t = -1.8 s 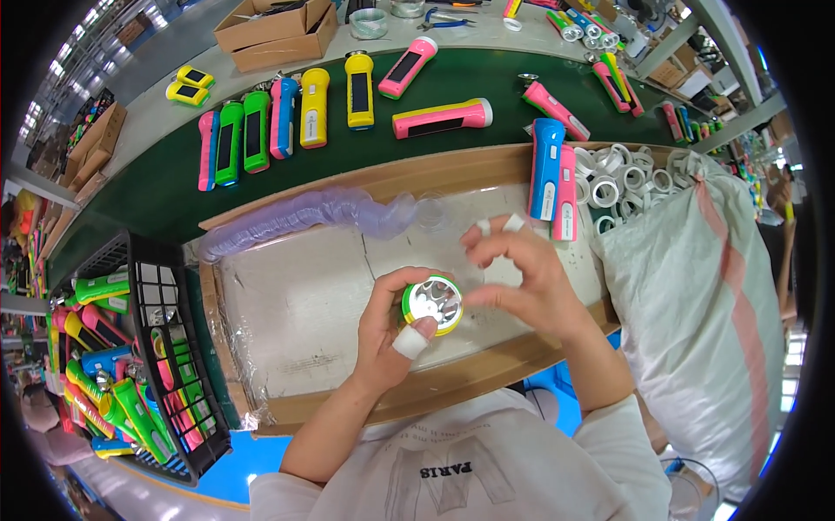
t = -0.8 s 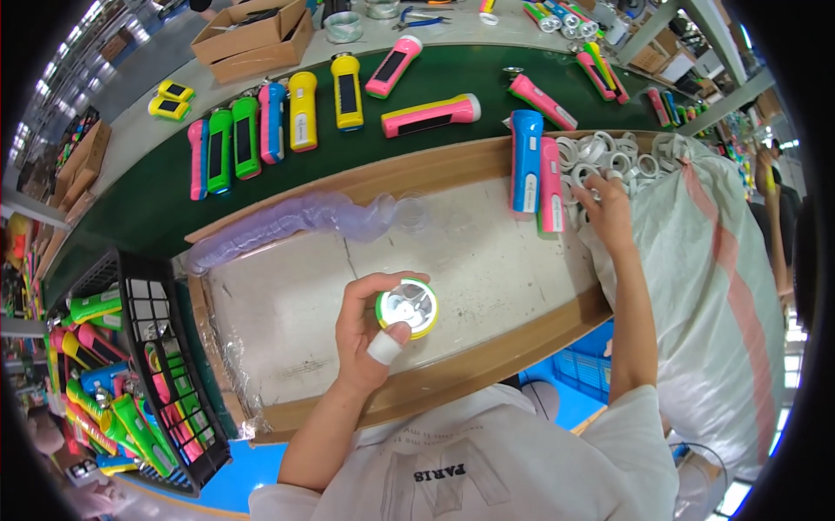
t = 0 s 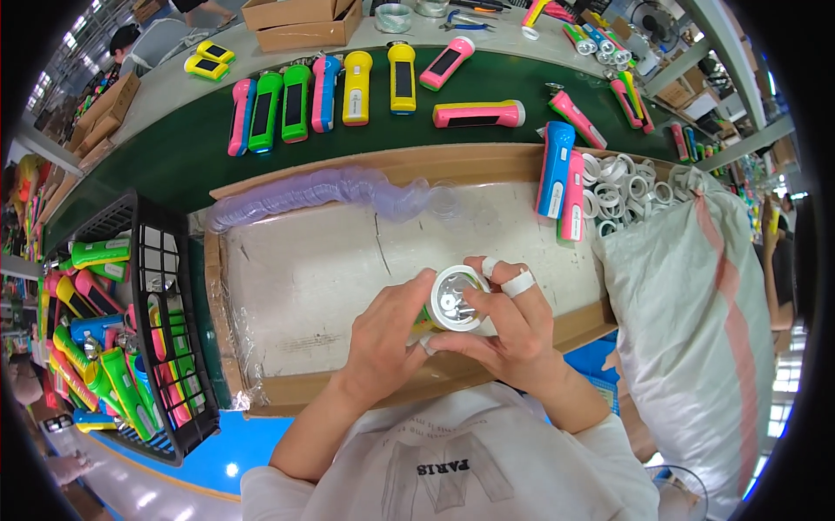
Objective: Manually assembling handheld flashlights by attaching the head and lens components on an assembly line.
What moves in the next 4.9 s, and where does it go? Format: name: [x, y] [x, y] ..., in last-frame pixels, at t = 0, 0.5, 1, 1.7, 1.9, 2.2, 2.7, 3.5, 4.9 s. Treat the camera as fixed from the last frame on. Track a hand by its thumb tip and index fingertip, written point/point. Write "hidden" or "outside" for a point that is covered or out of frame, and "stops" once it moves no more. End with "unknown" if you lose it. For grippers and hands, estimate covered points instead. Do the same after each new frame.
green and yellow flashlight: [441, 303] [439, 323] [435, 328] [434, 322] [442, 319] [444, 317] [458, 266] [463, 121] [470, 110]
pink and yellow flashlight: [479, 115] [479, 115] [479, 115] [479, 115] [479, 115] [479, 115] [479, 115] [525, 114] [558, 120]
white plastic head ring: [459, 297] [475, 327] [484, 339] [486, 328] [498, 326] [496, 317] [478, 247] [485, 118] [504, 81]
clear round plastic lens: [459, 297] [485, 327] [492, 341] [493, 325] [505, 326] [503, 318] hidden hidden hidden
left hand: [435, 328]/[440, 278] [465, 350]/[488, 330] [473, 363]/[491, 347] [475, 355]/[492, 339] [479, 349]/[498, 332] [481, 341]/[499, 322] [467, 278]/[456, 233] [452, 130]/[441, 110] [448, 149]/[440, 111]
right hand: [435, 343]/[468, 290] [490, 362]/[480, 292] [503, 373]/[483, 318] [502, 371]/[478, 317] [506, 361]/[497, 295] [495, 352]/[500, 286] [469, 255]/[486, 232] [504, 123]/[496, 112] [476, 86]/[474, 91]

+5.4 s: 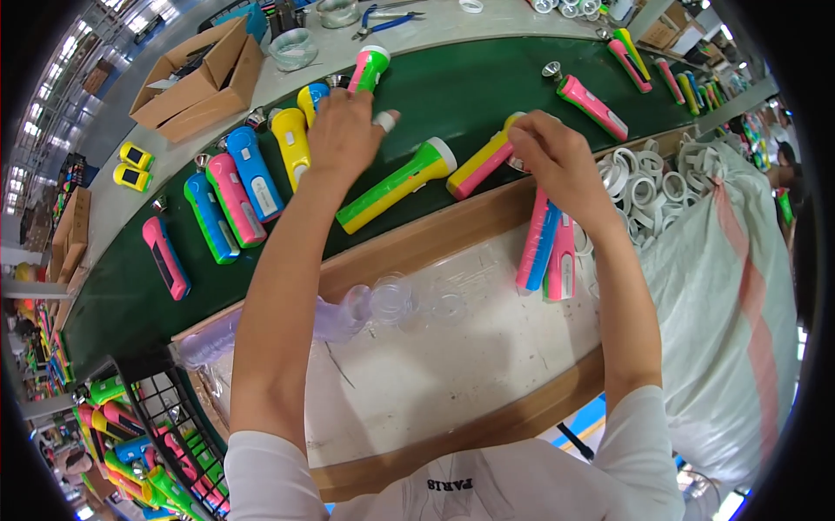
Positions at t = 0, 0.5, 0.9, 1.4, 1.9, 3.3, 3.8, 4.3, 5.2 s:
blue and yellow flashlight: [313, 100] [313, 100] [289, 125] [367, 466] outside [385, 501] [384, 504] [414, 491] outside
pink and green flashlight: [367, 74] [435, 137] [366, 186] stops
clear round plastic lens: hidden hidden hidden hidden hidden hidden [461, 367] [429, 424] [418, 427]
left hand: [387, 130]/[367, 102] [405, 144]/[401, 125] [313, 158]/[313, 138] [408, 384]/[362, 306] [430, 437]/[400, 372] [409, 457]/[393, 407] [424, 448]/[401, 407] [432, 455]/[406, 410] [425, 444]/[402, 417]
right hand: [511, 135]/[511, 137] [441, 114]/[456, 107] [381, 185]/[404, 135] [353, 278]/[341, 235] [428, 444]/[410, 428] [450, 383]/[446, 350] [452, 393]/[455, 364] [459, 437]/[448, 420] [455, 455]/[436, 444]

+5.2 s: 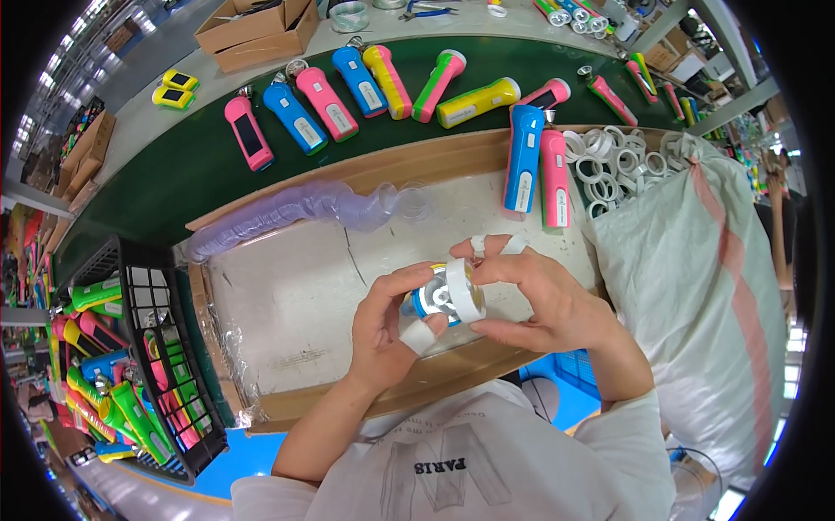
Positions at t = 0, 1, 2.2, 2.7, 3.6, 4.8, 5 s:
blue and yellow flashlight: [432, 297] [435, 304] [434, 315] [438, 317] [444, 317] stops
white plastic head ring: [465, 290] [457, 303] [463, 318] [465, 319] [485, 326] stops
clear round plastic lens: [441, 296] [465, 301] hidden hidden hidden hidden hidden
left hand: [443, 323]/[428, 276] [438, 327]/[459, 306] [471, 342]/[477, 339] [475, 347]/[476, 343] [482, 339]/[481, 343] [483, 347]/[485, 349] [483, 355]/[483, 353]
right hand: [479, 323]/[470, 280] [447, 350]/[461, 299] [497, 347]/[454, 297] [498, 349]/[456, 298] [512, 349]/[476, 294] [511, 352]/[476, 300] [516, 350]/[463, 326]

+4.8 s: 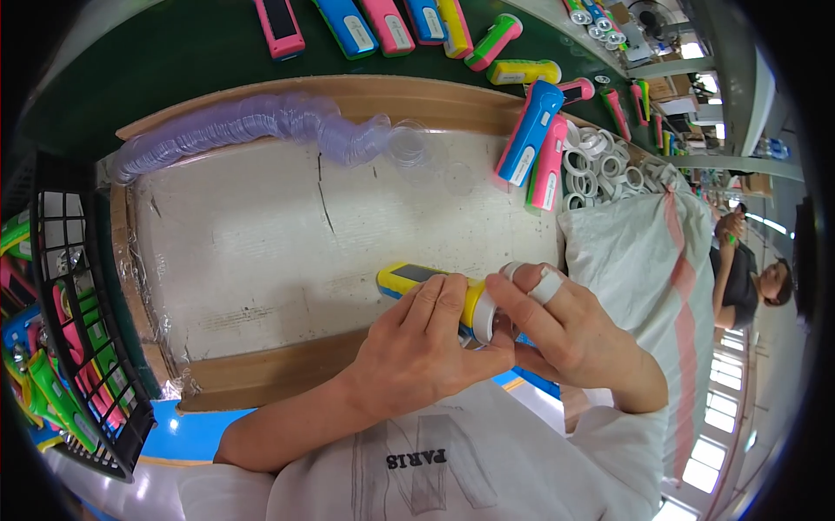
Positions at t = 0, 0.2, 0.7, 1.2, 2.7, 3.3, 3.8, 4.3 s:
blue and yellow flashlight: [436, 292] [436, 289] [437, 290] [439, 290] [464, 247] [463, 232] [476, 263] [476, 263]
white plastic head ring: [491, 315] [488, 313] [494, 306] [493, 306] [496, 257] [495, 244] [503, 268] [501, 268]
clear round plastic lens: hidden hidden [507, 309] hidden [508, 255] [504, 240] hidden hidden
left hand: [476, 327]/[483, 331] [474, 335]/[479, 335] [477, 328]/[484, 328] [480, 339]/[491, 326] [457, 280]/[493, 266] [441, 267]/[486, 256] [474, 300]/[497, 292] [474, 303]/[499, 293]
right hand: [508, 337]/[494, 279] [516, 336]/[479, 307] [490, 329]/[492, 273] [508, 347]/[485, 300] [510, 292]/[494, 230] [497, 284]/[494, 221] [527, 308]/[497, 252] [524, 304]/[498, 261]

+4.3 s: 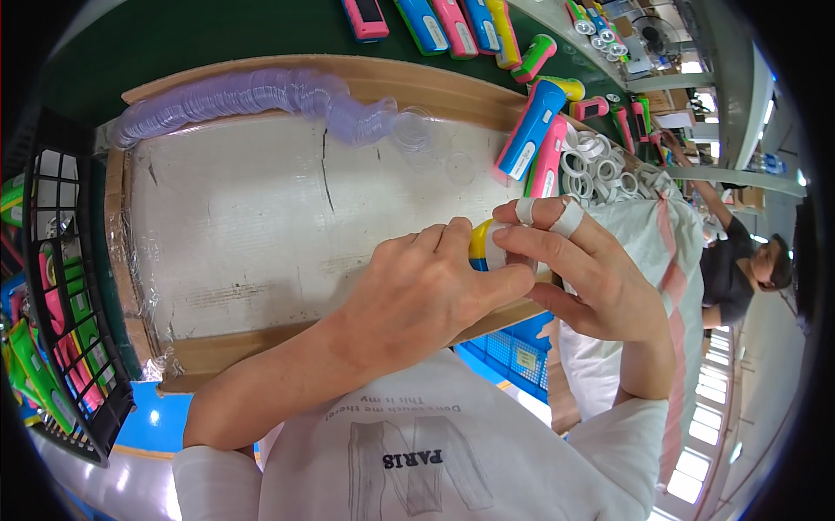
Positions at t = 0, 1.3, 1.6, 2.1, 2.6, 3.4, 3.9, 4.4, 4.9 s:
blue and yellow flashlight: [478, 245] [474, 253] [452, 263] [483, 239] [482, 242] [462, 307] [443, 215] [471, 333] [433, 366]
white plastic head ring: [505, 247] [510, 259] [492, 272] [538, 232] [528, 218] [521, 290] [495, 207] [551, 327] [496, 376]
left hand: [474, 286]/[501, 275] [469, 282]/[497, 266] [456, 284]/[477, 219] [469, 270]/[464, 213] [491, 285]/[461, 212] [477, 345]/[463, 268] [413, 237]/[423, 194] [453, 366]/[460, 311] [446, 395]/[472, 334]
right hand: [524, 288]/[504, 237] [493, 290]/[497, 227] [467, 298]/[473, 232] [558, 207]/[521, 191] [530, 201]/[498, 181] [526, 276]/[495, 239] [495, 173]/[479, 173] [533, 344]/[537, 310] [490, 386]/[477, 303]

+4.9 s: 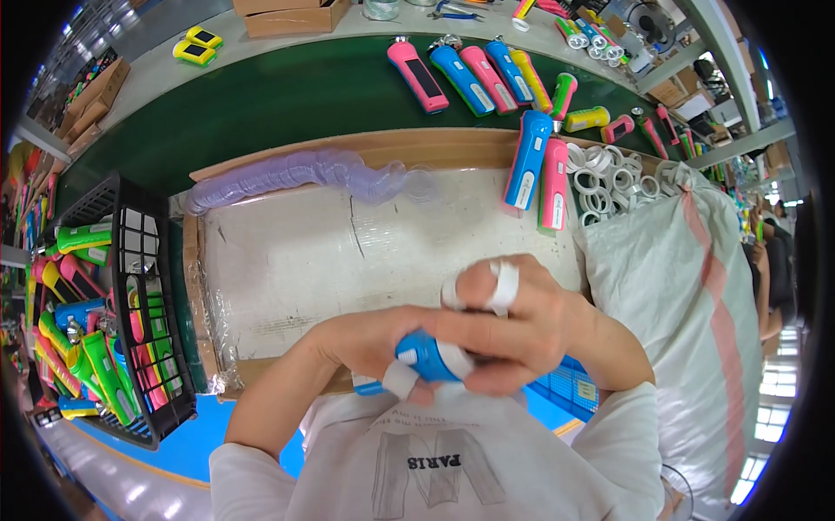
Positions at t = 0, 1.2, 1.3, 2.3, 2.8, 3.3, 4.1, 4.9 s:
blue and yellow flashlight: [417, 357] [375, 283] [376, 281] [372, 275] [346, 268] [358, 261] [370, 289] [372, 290]
white plastic head ring: [455, 357] [416, 261] [417, 261] [389, 242] [365, 250] [381, 256] [405, 284] [410, 287]
clear round plastic lens: hidden [387, 279] [388, 278] [387, 271] [358, 263] [383, 256] [419, 280] [423, 281]
left hand: [440, 389]/[467, 341] [404, 313]/[375, 257] [401, 311]/[374, 254] [383, 289]/[370, 242] [370, 288]/[343, 232] [372, 291]/[364, 241] [406, 314]/[417, 295] [407, 317]/[410, 308]
right hand: [456, 368]/[428, 296] [437, 282]/[397, 271] [438, 280]/[398, 267] [415, 246]/[383, 230] [364, 284]/[366, 247] [366, 306]/[379, 256] [434, 313]/[384, 284] [438, 314]/[386, 282]

